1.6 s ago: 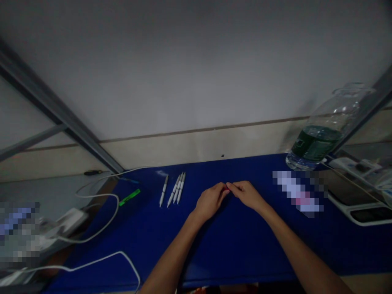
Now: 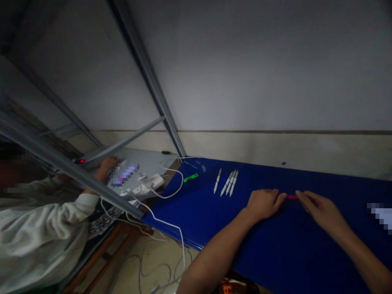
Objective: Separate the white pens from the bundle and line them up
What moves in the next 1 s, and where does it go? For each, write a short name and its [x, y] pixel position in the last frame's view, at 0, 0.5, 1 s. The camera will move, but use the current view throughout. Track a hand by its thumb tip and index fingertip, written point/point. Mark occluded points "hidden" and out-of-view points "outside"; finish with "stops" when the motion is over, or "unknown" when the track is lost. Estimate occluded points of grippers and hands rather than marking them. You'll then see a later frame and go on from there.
pink pen: [292, 197] [296, 197] [303, 188]
left hand: [289, 198]/[278, 200] [291, 202]/[277, 197] [291, 204]/[292, 194]

